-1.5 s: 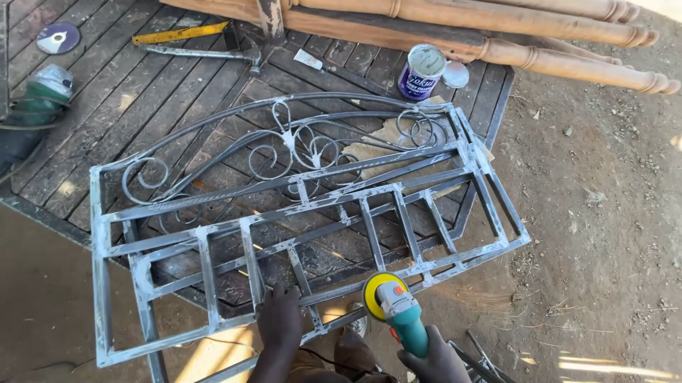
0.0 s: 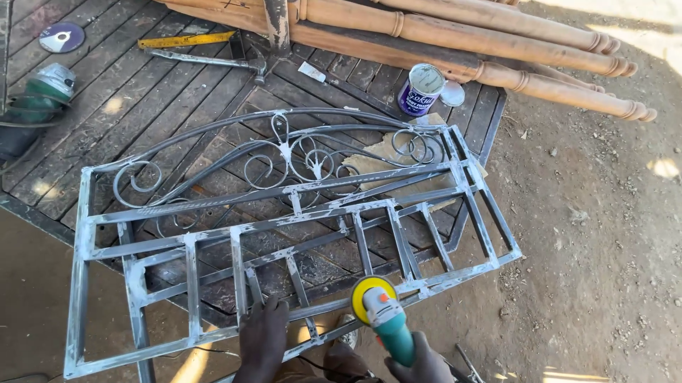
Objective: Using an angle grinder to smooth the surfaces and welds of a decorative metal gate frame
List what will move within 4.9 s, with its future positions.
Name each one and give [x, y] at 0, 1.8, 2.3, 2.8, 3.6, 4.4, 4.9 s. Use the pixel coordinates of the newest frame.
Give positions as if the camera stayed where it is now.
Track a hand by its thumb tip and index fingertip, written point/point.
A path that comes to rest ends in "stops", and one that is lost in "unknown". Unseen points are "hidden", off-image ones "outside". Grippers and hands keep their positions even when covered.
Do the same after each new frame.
teal angle grinder with yellow disc: [388, 318] [466, 337] [489, 348] [447, 348] [468, 343] hidden hidden
decorative metal gate frame: [295, 206] hidden [261, 207] stops
right hand: [385, 360]/[410, 346] [449, 365]/[468, 370] [472, 380]/[488, 378] [439, 382]/[453, 371] [453, 372]/[473, 377] unknown

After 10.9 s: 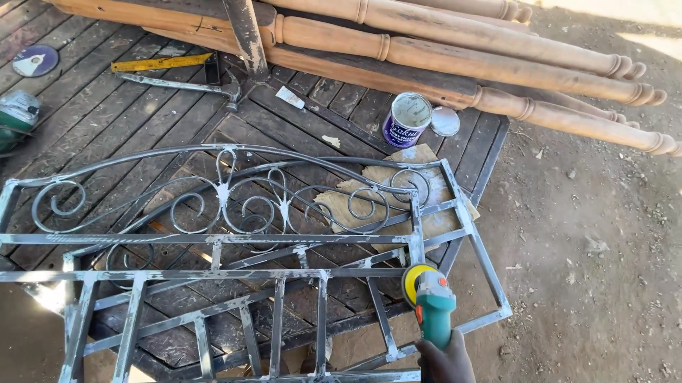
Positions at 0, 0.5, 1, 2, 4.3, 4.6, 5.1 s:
teal angle grinder with yellow disc: [434, 301] [379, 296] [357, 297] [356, 290] [323, 285] [311, 278] [307, 278]
right hand: [414, 338]/[433, 339] [374, 347]/[391, 333] [355, 346]/[373, 327] [355, 338]/[373, 323] [318, 333]/[339, 322] [323, 323]/[338, 308] [325, 321]/[339, 303]

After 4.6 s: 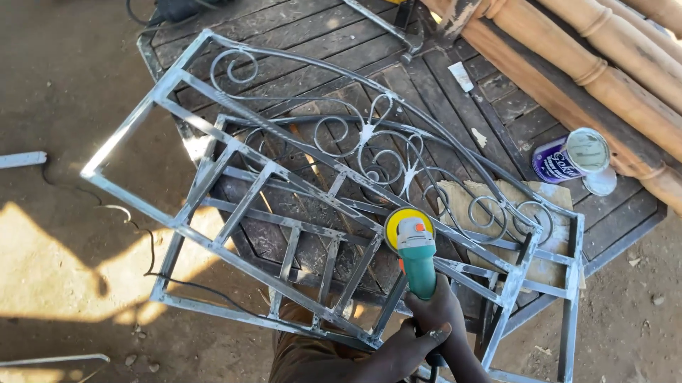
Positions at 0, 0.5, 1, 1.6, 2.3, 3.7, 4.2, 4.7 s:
teal angle grinder with yellow disc: [417, 251] [412, 249] [412, 248] [411, 256] [414, 254] [379, 307] [385, 313] [427, 256]
right hand: [409, 296]/[426, 291] [409, 295]/[426, 287] [407, 293]/[425, 281] [409, 298]/[427, 288] [410, 297]/[427, 285] [394, 359]/[401, 316] [396, 367]/[406, 325] [423, 308]/[434, 294]

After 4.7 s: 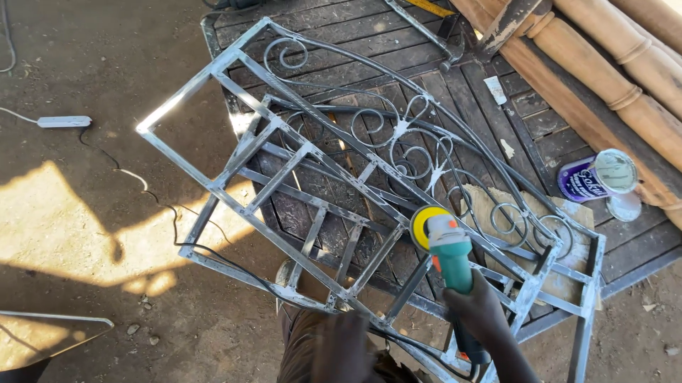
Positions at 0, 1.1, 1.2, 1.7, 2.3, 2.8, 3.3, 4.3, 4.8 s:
teal angle grinder with yellow disc: [450, 247] [430, 318] [451, 303] [472, 277] [437, 307] [446, 306] [528, 327] [457, 221] [491, 261]
right hand: [441, 296]/[452, 285] [432, 373]/[448, 342] [446, 352]/[462, 329] [460, 317]/[477, 310] [437, 361]/[451, 331] [446, 357]/[462, 334] [497, 360]/[505, 365] [438, 255]/[454, 254] [459, 278]/[463, 292]

